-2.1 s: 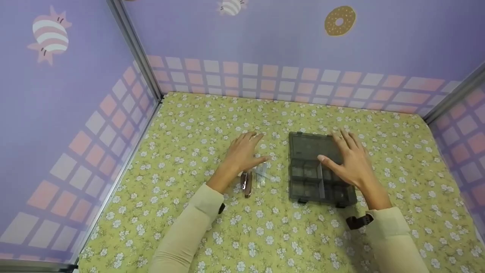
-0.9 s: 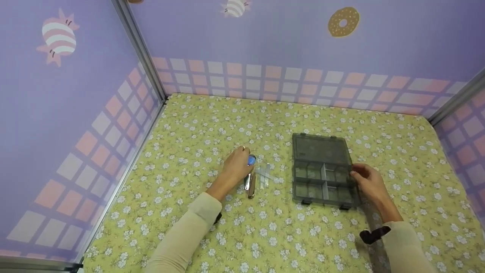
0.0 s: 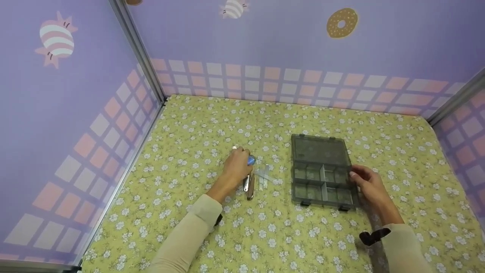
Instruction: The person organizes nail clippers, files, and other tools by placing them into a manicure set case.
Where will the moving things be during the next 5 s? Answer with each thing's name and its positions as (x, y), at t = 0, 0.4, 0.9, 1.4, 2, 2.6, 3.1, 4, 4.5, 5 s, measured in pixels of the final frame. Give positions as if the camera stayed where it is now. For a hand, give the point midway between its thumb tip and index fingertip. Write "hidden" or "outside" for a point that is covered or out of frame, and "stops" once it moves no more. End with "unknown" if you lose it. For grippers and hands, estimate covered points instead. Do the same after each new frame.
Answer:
blue nail polish bottle: (250, 161) (267, 159) (292, 163) (313, 171) (318, 174) (310, 174) stops
dark red nail polish bottle: (234, 149) (234, 149) (234, 149) (234, 149) (234, 149) (234, 149) (234, 149) (235, 155) (245, 153) (286, 160)
left hand: (248, 158) (267, 155) (292, 160) (312, 168) (318, 172) (311, 170) (272, 150) (235, 152) (242, 152) (281, 158)

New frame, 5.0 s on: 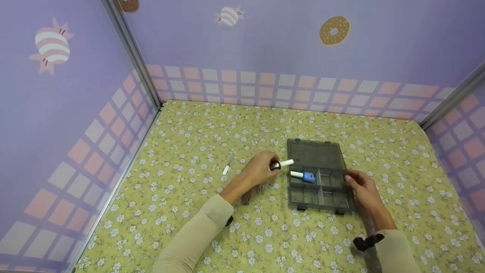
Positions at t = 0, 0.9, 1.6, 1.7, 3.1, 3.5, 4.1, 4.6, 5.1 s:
dark red nail polish bottle: (282, 165) (305, 183) stops
metal nail file with white handle: (228, 166) (228, 166) hidden hidden (258, 161) (277, 174) (312, 197) (304, 199) (304, 199)
left hand: (277, 163) (303, 175) (248, 156) (241, 155) (254, 159) (291, 175) (307, 189) (278, 173) (261, 171)

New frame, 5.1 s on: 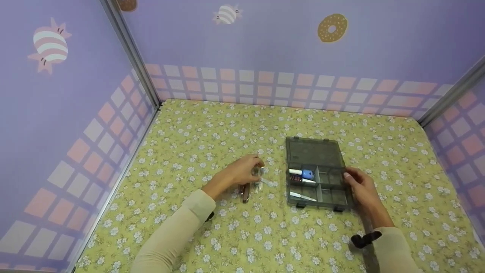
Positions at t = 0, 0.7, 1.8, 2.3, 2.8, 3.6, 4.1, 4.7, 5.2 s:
clear glass nail file: (264, 181) (264, 181) (307, 170) (331, 172) (333, 180) (329, 182) stops
left hand: (260, 169) (257, 175) (295, 166) (320, 168) (324, 170) (295, 163) (271, 161) (261, 169) (260, 170)

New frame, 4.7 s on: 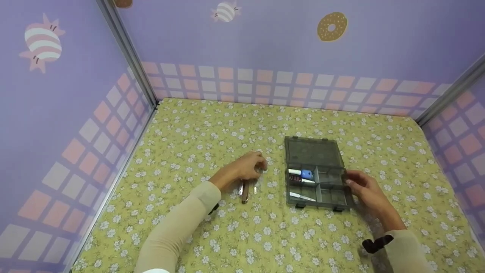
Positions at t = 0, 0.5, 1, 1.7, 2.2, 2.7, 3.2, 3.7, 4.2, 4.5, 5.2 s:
clear glass nail file: (261, 180) (262, 180) (280, 164) (328, 169) (336, 173) (331, 178) stops
clear glass nail file: (255, 185) (255, 185) (255, 185) (255, 185) (255, 185) (255, 185) (255, 185) (255, 185) (257, 187) (257, 183) (282, 170)
left hand: (260, 169) (259, 170) (268, 162) (314, 166) (323, 169) (307, 163) (275, 163) (259, 174) (254, 177) (252, 178) (270, 166)

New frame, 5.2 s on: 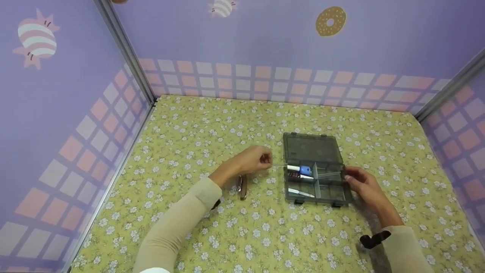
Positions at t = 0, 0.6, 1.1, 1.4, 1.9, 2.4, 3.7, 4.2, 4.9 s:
clear glass nail file: (280, 166) (323, 166) (337, 169) (336, 172) (329, 175) hidden hidden hidden hidden
copper-brown nail clipper: (243, 187) (243, 187) (243, 187) (243, 187) (243, 187) (243, 187) (254, 184) (265, 181) (312, 181)
left hand: (269, 162) (311, 163) (327, 167) (329, 167) (297, 163) (264, 161) (247, 179) (259, 175) (302, 178)

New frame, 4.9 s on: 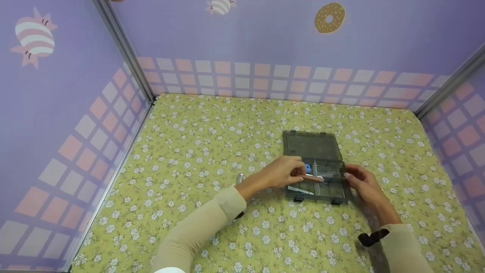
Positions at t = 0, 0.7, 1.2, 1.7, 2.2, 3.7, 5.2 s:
copper-brown nail clipper: (311, 178) (339, 189) (332, 192) stops
silver nail clipper: (239, 179) (239, 179) (239, 179) (239, 179) (239, 179) (245, 175) (330, 180)
left hand: (301, 175) (328, 184) (323, 182) (289, 170) (261, 165) (247, 173) (329, 178)

